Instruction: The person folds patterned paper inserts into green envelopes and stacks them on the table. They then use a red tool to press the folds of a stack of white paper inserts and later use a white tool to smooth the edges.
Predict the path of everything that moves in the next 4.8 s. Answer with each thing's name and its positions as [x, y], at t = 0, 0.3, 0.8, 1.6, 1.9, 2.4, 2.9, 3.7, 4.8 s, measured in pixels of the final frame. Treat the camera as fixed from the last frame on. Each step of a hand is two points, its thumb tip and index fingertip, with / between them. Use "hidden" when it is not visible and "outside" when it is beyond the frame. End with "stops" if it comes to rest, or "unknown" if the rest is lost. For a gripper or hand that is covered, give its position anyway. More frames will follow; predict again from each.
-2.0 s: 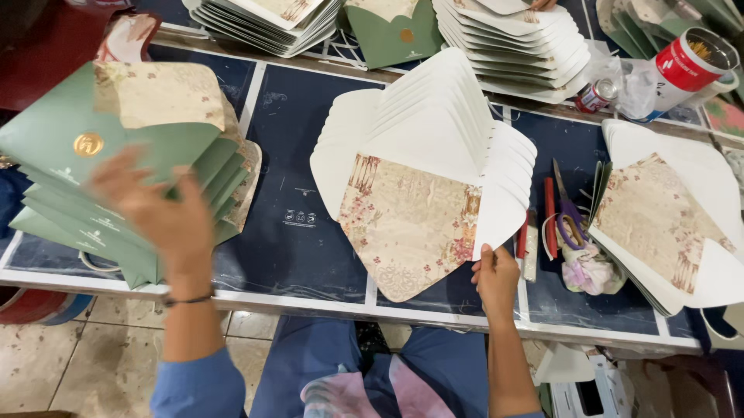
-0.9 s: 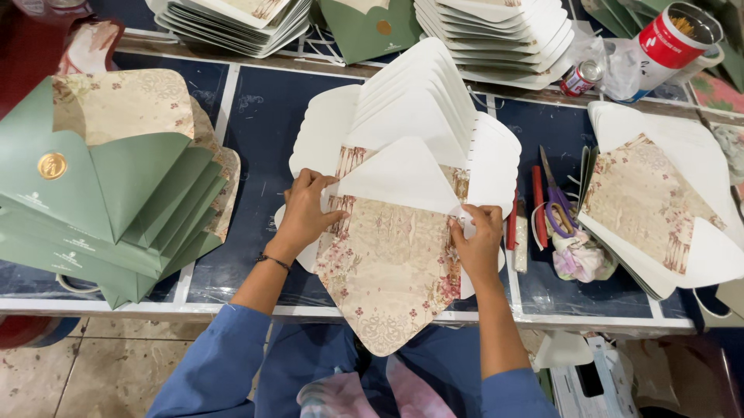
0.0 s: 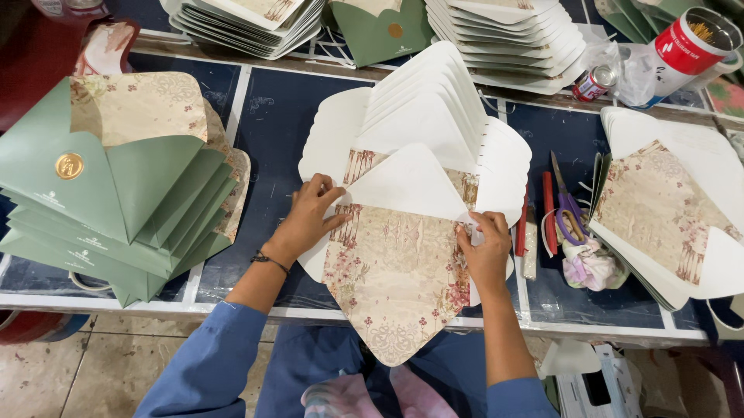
green envelope with floral lining: [399, 251] [400, 253] [402, 255] [402, 257] [402, 258] [404, 259] [401, 269] [404, 262] [89, 165]
left hand: [348, 218]/[343, 196] [344, 216]/[343, 202] [310, 236]/[306, 214] [373, 270]/[369, 232] [369, 271]/[369, 233] [367, 273]/[369, 234] [401, 218]/[401, 189] [399, 245]/[392, 205] [93, 220]/[16, 156]
right hand: [460, 229]/[468, 216] [460, 229]/[465, 220] [487, 262]/[508, 250] [419, 265]/[441, 244] [418, 266]/[440, 246] [372, 289]/[386, 238] [376, 289]/[384, 245] [414, 245]/[436, 212] [483, 236]/[500, 221]

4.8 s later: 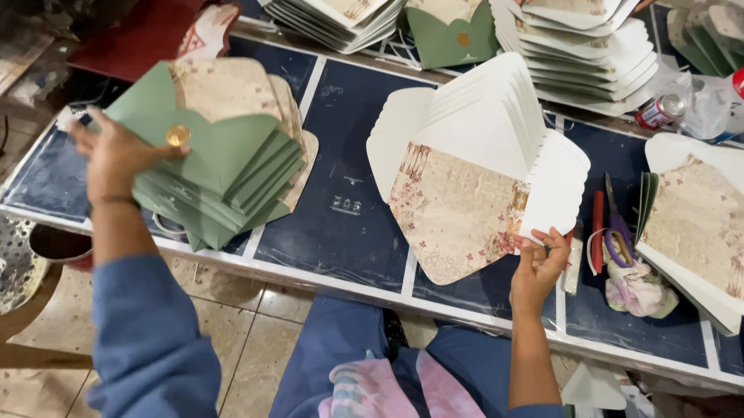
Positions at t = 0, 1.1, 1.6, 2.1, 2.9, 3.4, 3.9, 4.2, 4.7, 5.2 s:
green envelope with floral lining: [186, 125] [278, 109] [274, 85] stops
green envelope with floral lining: [459, 197] [459, 197] [458, 197] [441, 255] [436, 254] [435, 255] [427, 256] [432, 261] [438, 259] [438, 261]
stack of folded green envelopes: [215, 174] [278, 149] [280, 138] stops
left hand: [179, 174]/[129, 110] [251, 135]/[217, 139] [246, 142]/[190, 138] [417, 232]/[405, 187] [408, 216]/[392, 189] [403, 220]/[390, 189] [396, 224]/[389, 193] [396, 224]/[393, 197] [362, 231]/[363, 209] [424, 269]/[414, 226]
right hand: [530, 243]/[549, 231] [531, 248]/[549, 236] [540, 239]/[533, 258] [525, 304]/[526, 320] [502, 243]/[514, 234] [500, 243]/[510, 237] [501, 243]/[508, 241] [499, 246]/[506, 240] [525, 277]/[535, 268] [459, 275]/[480, 251]

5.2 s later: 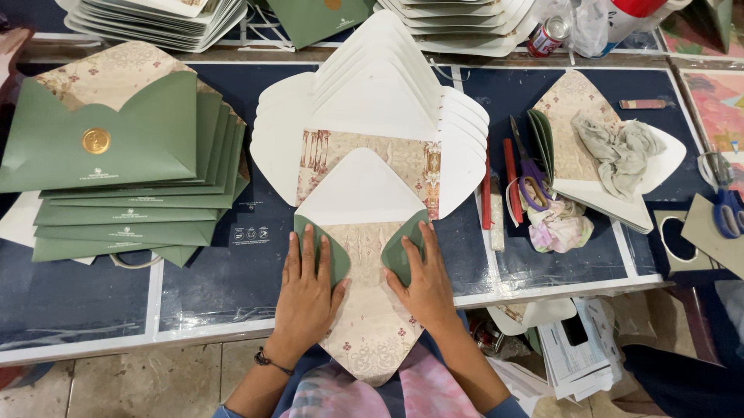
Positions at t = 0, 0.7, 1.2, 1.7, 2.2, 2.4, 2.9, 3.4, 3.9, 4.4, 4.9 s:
green envelope with floral lining: [364, 262] [366, 263] [366, 263] [366, 276] [365, 275] [366, 274] [243, 128] [59, 119] stops
green envelope with floral lining: [370, 139] [370, 139] [370, 139] [370, 139] [370, 139] [370, 139] [370, 139] [368, 180] [372, 245] stops
left hand: [349, 279]/[325, 238] [335, 281]/[326, 240] [328, 244]/[320, 204] [384, 279]/[387, 230] [367, 262]/[358, 214] [357, 254]/[347, 214] [207, 154]/[189, 168] [92, 144]/outside [334, 223]/[304, 181] [327, 215]/[303, 189] [324, 214]/[306, 196]
right hand: [388, 269]/[402, 239] [397, 267]/[402, 245] [344, 310]/[342, 259] [346, 314]/[351, 271] [351, 262]/[369, 217] [382, 255]/[403, 213] [454, 231]/[454, 224] [450, 199]/[446, 216] [472, 262]/[472, 280] [430, 202]/[437, 191] [426, 204]/[437, 194]

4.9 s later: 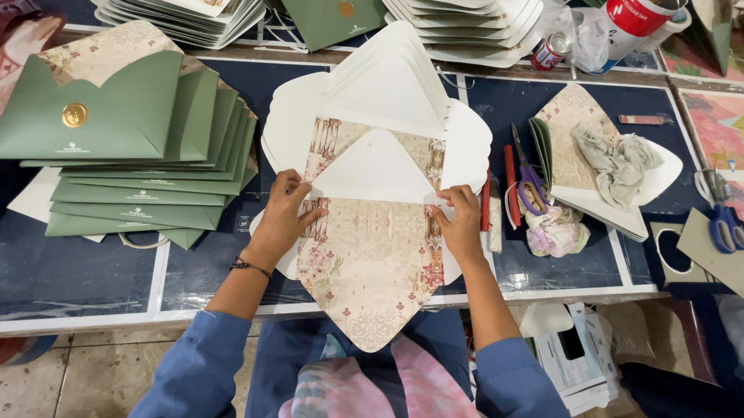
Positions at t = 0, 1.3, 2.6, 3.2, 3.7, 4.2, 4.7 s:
green envelope with floral lining: [373, 236] [369, 246] [369, 262] [369, 261] [93, 69] [80, 104] [80, 104]
green envelope with floral lining: [379, 124] [379, 124] [379, 124] [379, 124] [379, 124] [373, 171] [365, 241]
left hand: [328, 210]/[311, 191] [349, 260]/[335, 225] [374, 246]/[391, 222] [356, 237]/[343, 197] [106, 133]/[61, 129] [210, 158]/[176, 126] [323, 213]/[304, 175]
right hand: [427, 206]/[438, 197] [392, 259]/[408, 232] [367, 295]/[369, 267] [390, 236]/[410, 205] [473, 209]/[473, 205] [470, 188]/[474, 191] [473, 254]/[496, 246]

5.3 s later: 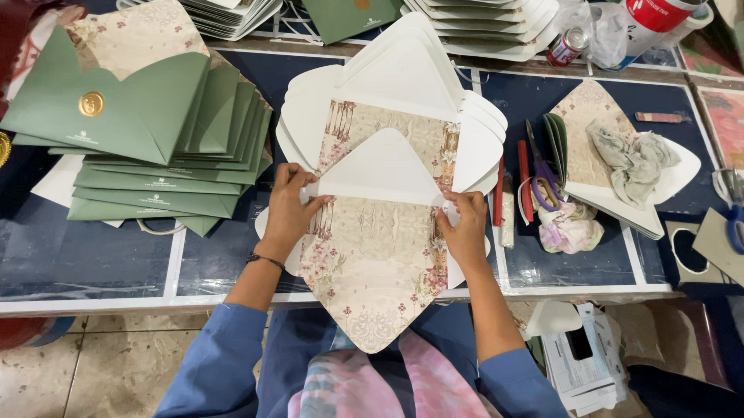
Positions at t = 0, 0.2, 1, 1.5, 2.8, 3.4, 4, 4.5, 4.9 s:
green envelope with floral lining: [378, 236] [377, 236] [375, 238] [376, 244] [382, 249] [383, 248] [381, 259] [379, 259] [386, 265]
left hand: [329, 197]/[315, 183] [327, 199]/[314, 182] [321, 202]/[317, 189] [294, 228]/[282, 184] [353, 261]/[351, 225] [350, 260]/[347, 225] [392, 285]/[400, 220] [374, 246]/[372, 205] [365, 249]/[354, 203]
right hand: [438, 214]/[444, 200] [438, 213]/[445, 200] [439, 212]/[443, 204] [459, 232]/[484, 204] [399, 257]/[415, 233] [357, 289]/[365, 242] [362, 291]/[370, 255] [371, 243]/[391, 205] [414, 229]/[427, 206]

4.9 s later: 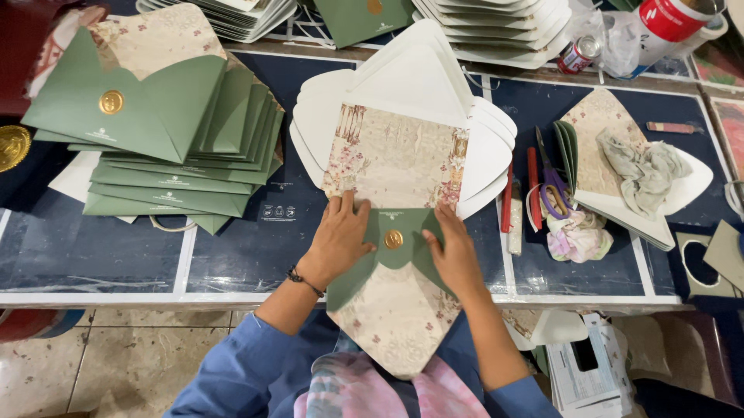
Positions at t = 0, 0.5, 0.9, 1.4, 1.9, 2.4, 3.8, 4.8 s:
green envelope with floral lining: [393, 267] [100, 65] [116, 86] stops
green envelope with floral lining: [399, 147] [399, 147] [394, 159] [380, 238] [389, 248] [385, 246] [383, 248] [381, 251]
left hand: [372, 251]/[363, 205] [129, 116]/[100, 139] [175, 143]/[136, 129] [346, 199]/[343, 164] [339, 214]/[321, 196] [339, 215]/[320, 198] [297, 236]/[296, 216] [350, 264]/[351, 228]
right hand: [422, 232]/[435, 210] [500, 188]/[503, 185] [489, 170]/[504, 178] [484, 262]/[487, 271] [452, 220]/[456, 204] [447, 216]/[452, 205] [461, 248]/[474, 233] [409, 259]/[420, 234]

